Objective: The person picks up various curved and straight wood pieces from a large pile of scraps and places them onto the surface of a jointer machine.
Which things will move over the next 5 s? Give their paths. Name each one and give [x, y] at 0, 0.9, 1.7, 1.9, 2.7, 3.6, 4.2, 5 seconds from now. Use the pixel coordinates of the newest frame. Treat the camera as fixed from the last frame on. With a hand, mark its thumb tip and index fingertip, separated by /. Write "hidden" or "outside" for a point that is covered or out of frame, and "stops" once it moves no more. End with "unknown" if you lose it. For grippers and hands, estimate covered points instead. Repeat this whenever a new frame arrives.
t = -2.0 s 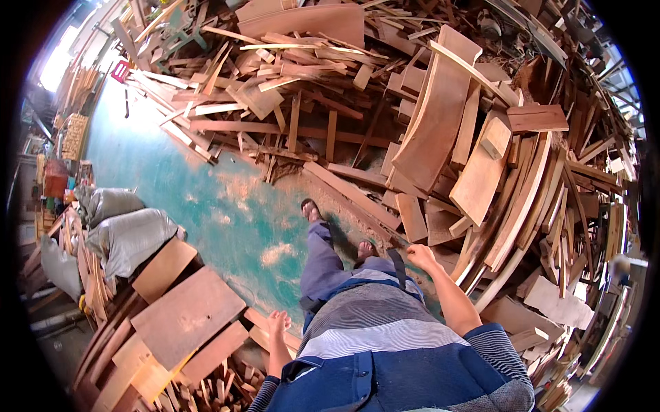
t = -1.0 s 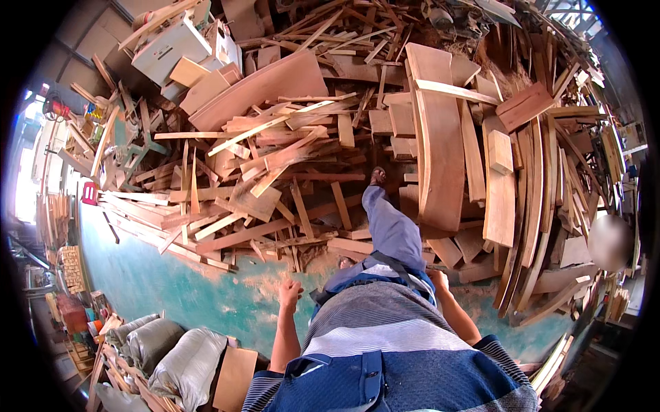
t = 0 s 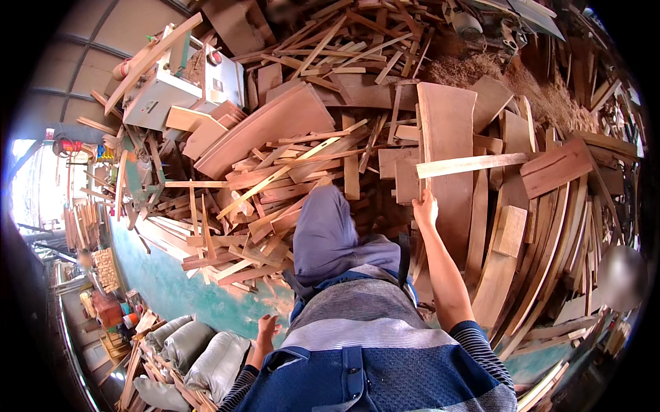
left hand: [277, 315]/[275, 317] [272, 253]/[271, 254] [276, 86]/[277, 90] [282, 72]/[281, 74] outside [526, 29]/[526, 25] [526, 31]/[528, 28] [545, 42]/[543, 31]
right hand: [414, 199]/[424, 189] [420, 188]/[425, 189] [418, 174]/[423, 174] [409, 158]/[414, 160] [466, 91]/[469, 96] [556, 91]/[557, 98] [539, 95]/[537, 103] [587, 100]/[586, 102]

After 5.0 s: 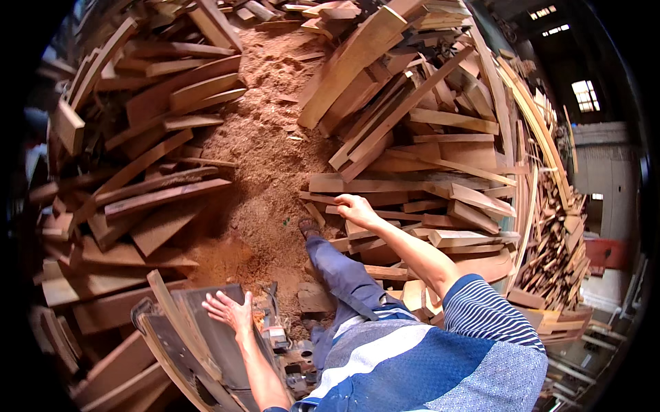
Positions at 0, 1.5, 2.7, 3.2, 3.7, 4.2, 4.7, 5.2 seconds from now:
left hand: [249, 297]/[220, 295] [255, 293]/[224, 285] [253, 273]/[237, 287] [288, 285]/[290, 298] [309, 272]/[316, 280] [296, 273]/[301, 276] [311, 267]/[319, 271] [308, 278]/[314, 278]
right hand: [341, 209]/[338, 201] [342, 190]/[339, 187] [239, 160]/[238, 159] [171, 230]/[164, 225] [168, 272]/[155, 275] [172, 213]/[168, 212] [221, 185]/[223, 182] [229, 181]/[230, 182]

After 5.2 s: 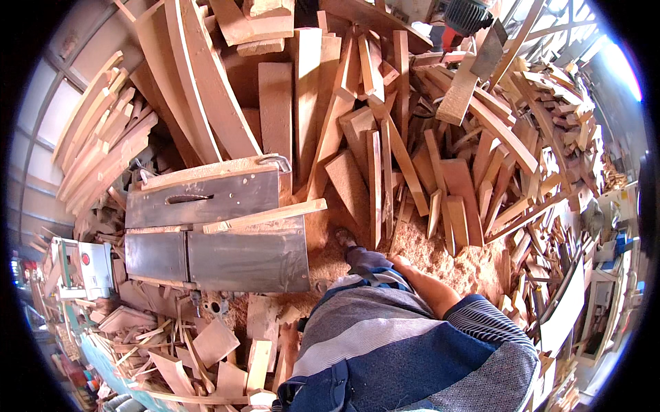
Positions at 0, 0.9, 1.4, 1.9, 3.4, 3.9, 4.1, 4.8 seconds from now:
left hand: [295, 322]/[294, 327] [298, 336]/[297, 342] [291, 336]/[288, 343] [298, 331]/[294, 339] [303, 326]/[297, 333] [253, 306]/[241, 310] [254, 294]/[243, 295] [246, 294]/[242, 286]
right hand: [387, 263]/[385, 262] [387, 271]/[385, 268] [386, 289]/[386, 290] [393, 287]/[392, 286] [408, 281]/[409, 281] [416, 275]/[420, 274] [405, 275]/[404, 273] [402, 311]/[402, 308]

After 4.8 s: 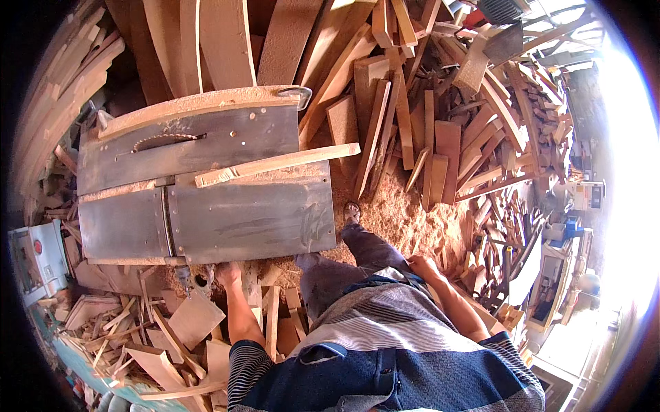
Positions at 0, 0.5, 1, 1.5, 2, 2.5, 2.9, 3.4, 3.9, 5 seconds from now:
left hand: [229, 259]/[222, 250] [230, 259]/[222, 252] [244, 264]/[241, 272] [304, 244]/[296, 250] [317, 223]/[295, 210] [312, 215]/[291, 200] [309, 210]/[289, 197] [311, 209]/[291, 195] [306, 210]/[287, 196] [308, 210]/[293, 198]
right hand: [408, 263]/[405, 260] [405, 265]/[400, 261] [399, 256]/[395, 253] [395, 208]/[393, 210] [396, 184]/[393, 184] [398, 231]/[396, 231] [397, 254]/[396, 257] [410, 265]/[406, 265] [416, 262]/[413, 261] [421, 263]/[417, 264]

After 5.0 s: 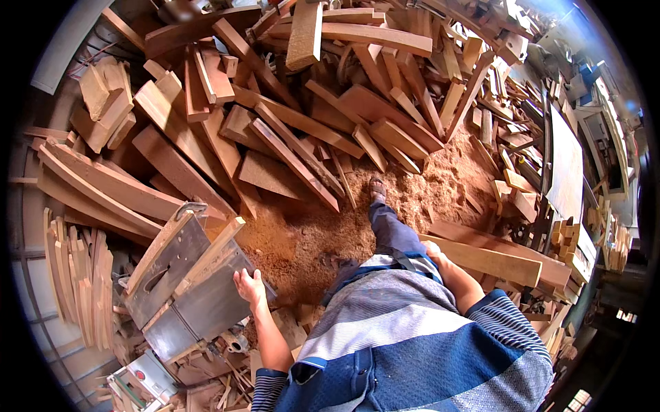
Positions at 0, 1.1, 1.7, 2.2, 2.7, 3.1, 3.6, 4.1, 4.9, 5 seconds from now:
left hand: [258, 272]/[243, 269] [326, 251]/[305, 249] [393, 157]/[378, 149] [389, 38]/[369, 34] [375, 35]/[361, 32] [376, 29]/[362, 27] [329, 25]/[316, 16] [312, 21]/[290, 20] [300, 36]/[268, 49] [298, 34]/[267, 48]
right hand: [412, 247]/[412, 248] [447, 239]/[444, 241] [474, 208]/[471, 207] [477, 179]/[475, 178] [477, 181]/[475, 179] [483, 158]/[480, 158] [479, 150]/[476, 149] [467, 108]/[463, 107] [470, 121]/[466, 120] [469, 119]/[466, 118]

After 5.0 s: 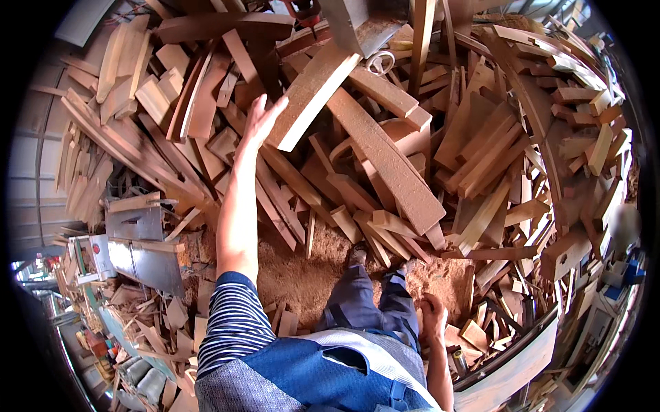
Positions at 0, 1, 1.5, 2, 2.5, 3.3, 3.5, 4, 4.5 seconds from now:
thick pale wooden beam: [310, 94] [310, 77] [297, 113] [284, 149] [270, 182] [275, 231] [279, 217] [285, 201] [295, 231]
left hand: [288, 100]/[263, 93] [297, 121]/[283, 87] [282, 178]/[258, 149] [274, 219]/[276, 198] [249, 237]/[273, 226] [264, 273]/[278, 266] [271, 252]/[281, 246] [279, 217]/[287, 218] [275, 234]/[297, 235]
right hand: [426, 302]/[426, 296] [420, 306]/[422, 299] [420, 307]/[421, 301] [410, 296]/[412, 288] [414, 304]/[415, 297] [425, 314]/[426, 308] [424, 314]/[426, 308] [420, 326]/[421, 320] [406, 302]/[409, 295]

